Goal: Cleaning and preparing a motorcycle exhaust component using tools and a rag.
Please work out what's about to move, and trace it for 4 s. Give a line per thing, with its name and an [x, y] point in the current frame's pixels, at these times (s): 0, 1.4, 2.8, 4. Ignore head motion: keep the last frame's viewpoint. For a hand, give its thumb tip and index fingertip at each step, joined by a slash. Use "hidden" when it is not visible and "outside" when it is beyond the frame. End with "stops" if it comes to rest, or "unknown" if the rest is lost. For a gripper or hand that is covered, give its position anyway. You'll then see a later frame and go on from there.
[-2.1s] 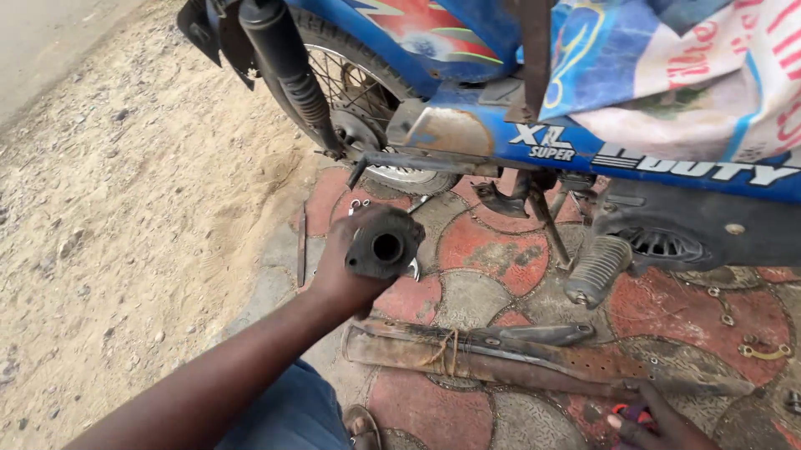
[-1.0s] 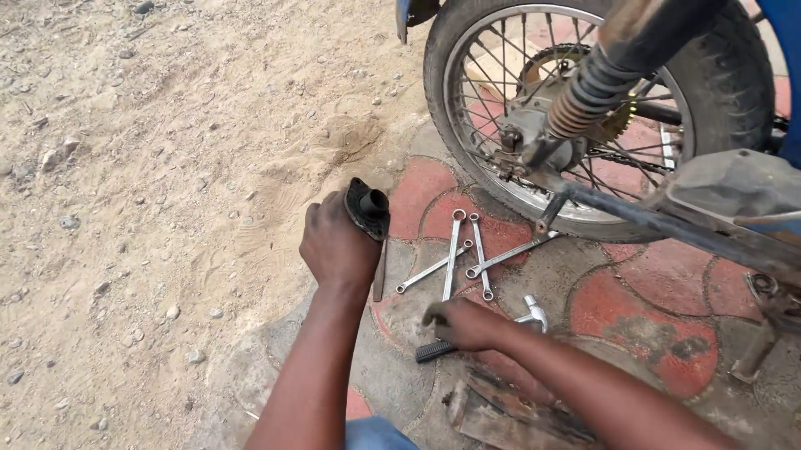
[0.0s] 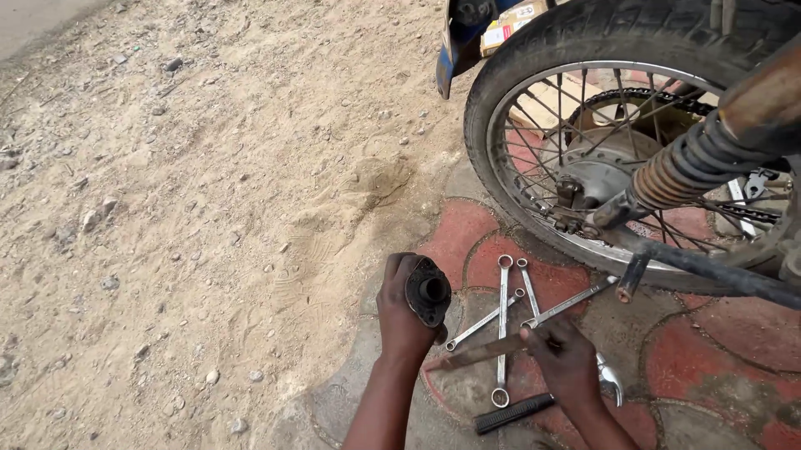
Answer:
curved exhaust pipe with black flange: [428, 295] [478, 351] [463, 340] [512, 357]
rusty flat metal file: [491, 350] [527, 345] [517, 334] [700, 408]
left hand: [439, 292]/[429, 270] [500, 347]/[491, 323] [489, 335]/[486, 327] [527, 363]/[515, 343]
right hand: [525, 334]/[536, 341] [558, 372]/[538, 387] [545, 362]/[546, 372] [686, 404]/[696, 381]

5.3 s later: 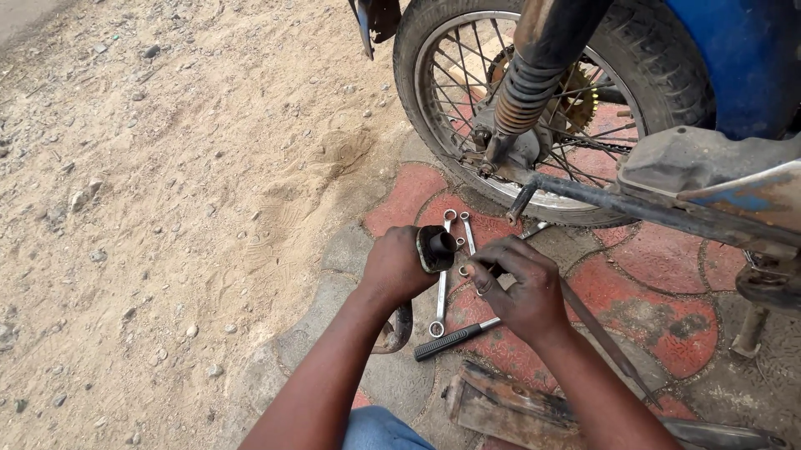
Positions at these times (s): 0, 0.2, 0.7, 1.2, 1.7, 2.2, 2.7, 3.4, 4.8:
curved exhaust pipe with black flange: [425, 262] [431, 263] [434, 262] [430, 266] [426, 273] [419, 274] [419, 273] [379, 247] [340, 222]
claw hammer with black grip: [477, 330] [477, 330] [477, 330] [477, 330] [477, 330] [477, 330] [477, 330] [477, 330] [409, 271]
left hand: [444, 262]/[430, 250] [447, 268]/[433, 253] [450, 271]/[440, 253] [449, 267]/[436, 256] [447, 275]/[437, 260] [435, 273]/[425, 259] [439, 278]/[434, 259] [391, 234]/[379, 236] [348, 213]/[337, 217]
right hand: [475, 257]/[480, 258] [457, 280]/[456, 265] [458, 274]/[459, 267] [462, 277]/[463, 262] [467, 278]/[471, 272] [462, 289]/[472, 276] [468, 292]/[481, 287] [507, 326]/[519, 332] [410, 323]/[421, 266]

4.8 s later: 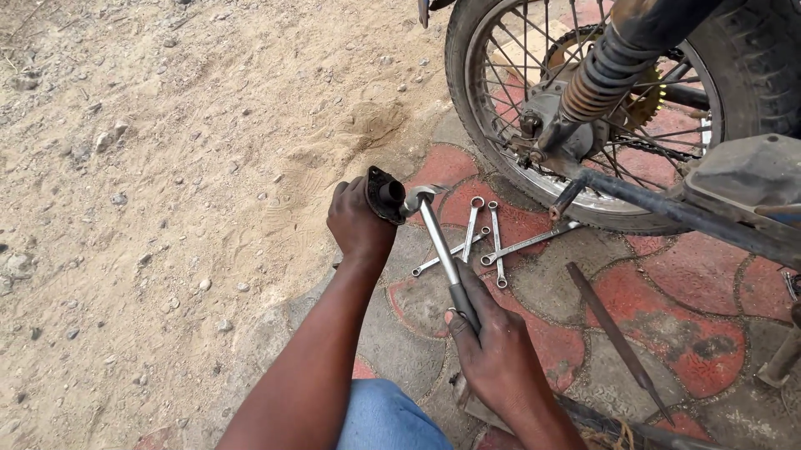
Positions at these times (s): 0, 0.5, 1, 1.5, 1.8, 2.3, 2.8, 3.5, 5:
curved exhaust pipe with black flange: [384, 200] [376, 199] [381, 201] [371, 199] [374, 207] [377, 211] [384, 216] [386, 216] [391, 227]
claw hammer with black grip: [446, 260] [453, 260] [438, 262] [437, 258] [449, 257] [430, 257] [429, 253] [444, 248] [434, 250]
left hand: [394, 192]/[383, 194] [382, 192]/[374, 199] [387, 200]/[379, 202] [383, 191]/[373, 194] [384, 197]/[375, 198] [389, 196]/[381, 200] [401, 204]/[393, 200] [406, 210]/[397, 206] [410, 221]/[401, 217]

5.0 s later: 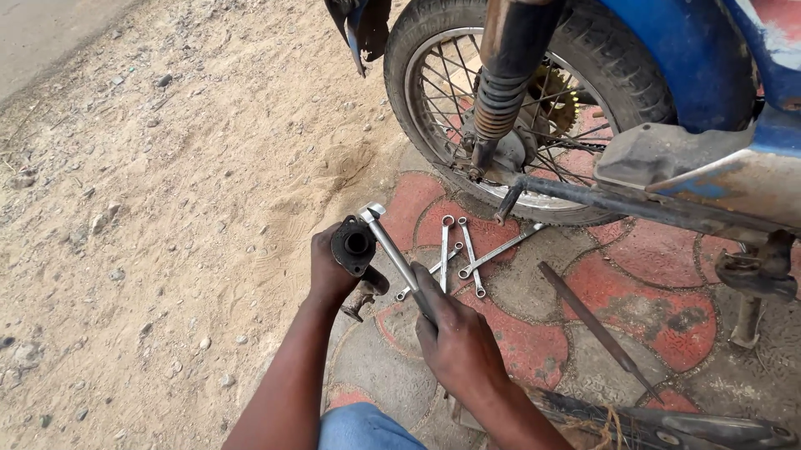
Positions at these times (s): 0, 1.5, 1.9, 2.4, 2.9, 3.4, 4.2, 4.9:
curved exhaust pipe with black flange: [355, 254] [378, 272] [378, 272] [378, 264] [367, 256] [358, 245] [357, 246] [351, 246]
claw hammer with black grip: [404, 269] [428, 269] [431, 276] [441, 270] [440, 294] [440, 302] [436, 298] [432, 297]
left hand: [371, 245]/[363, 243] [394, 270]/[387, 268] [395, 269]/[388, 267] [394, 260]/[383, 258] [382, 251]/[372, 249] [366, 249]/[356, 240] [366, 240]/[356, 238] [363, 237]/[350, 242]
right hand: [418, 327]/[428, 271] [451, 306]/[446, 260] [453, 312]/[451, 266] [444, 317]/[445, 270] [448, 340]/[447, 296] [448, 345]/[451, 300] [440, 341]/[446, 295] [437, 343]/[444, 297]

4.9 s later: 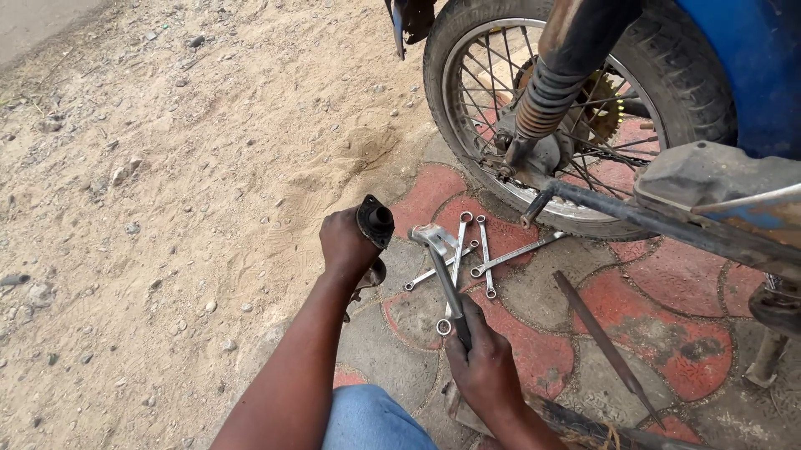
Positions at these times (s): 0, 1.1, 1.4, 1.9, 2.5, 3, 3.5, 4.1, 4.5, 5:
curved exhaust pipe with black flange: [374, 230] [376, 235] [377, 234] [387, 239] [399, 243] [405, 252] [410, 252] [405, 245] [391, 229] [394, 230]
claw hammer with black grip: [451, 291] [428, 282] [445, 282] [449, 282] [461, 259] [457, 265] [468, 261] [460, 281] [420, 314] [449, 302]
left hand: [387, 223]/[374, 226] [389, 230]/[380, 226] [390, 222]/[377, 231] [404, 232]/[400, 229] [415, 238]/[409, 236] [425, 248]/[421, 244] [428, 252]/[419, 250] [422, 243]/[417, 238] [406, 229]/[397, 229] [412, 230]/[400, 222]
right hand: [451, 338]/[463, 293] [442, 339]/[454, 293] [449, 334]/[462, 286] [455, 329]/[468, 292] [463, 310]/[480, 267] [467, 307]/[471, 261] [476, 305]/[484, 260] [475, 326]/[484, 285] [444, 366]/[451, 317] [455, 354]/[464, 308]

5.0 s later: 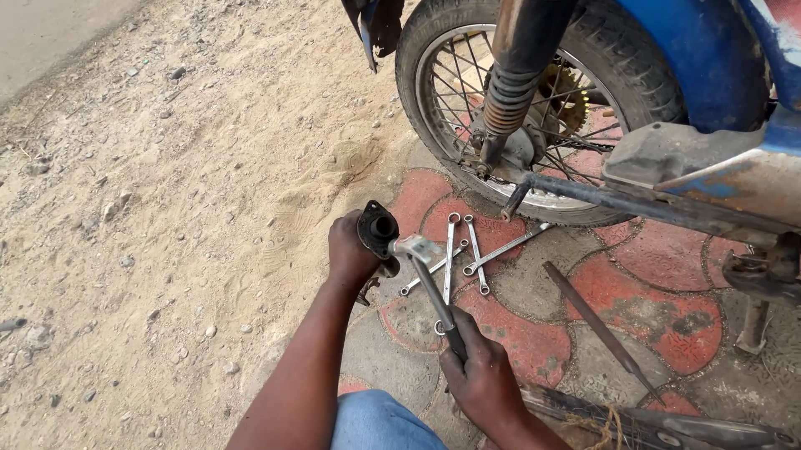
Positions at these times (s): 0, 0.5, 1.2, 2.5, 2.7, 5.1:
curved exhaust pipe with black flange: [377, 238] [404, 252] [480, 315] [382, 312] [374, 305] hidden
claw hammer with black grip: [438, 302] [558, 315] [655, 340] stops
red and purple rag: hidden outside outside [500, 305] [491, 332] outside
left hand: [394, 236]/[382, 229] [418, 244]/[402, 246] [475, 331]/[471, 315] [496, 300]/[482, 287] [486, 283]/[480, 283] unknown
right hand: [444, 352]/[450, 307] [551, 330]/[555, 315] outside [515, 270]/[509, 266] [517, 265]/[500, 279] outside

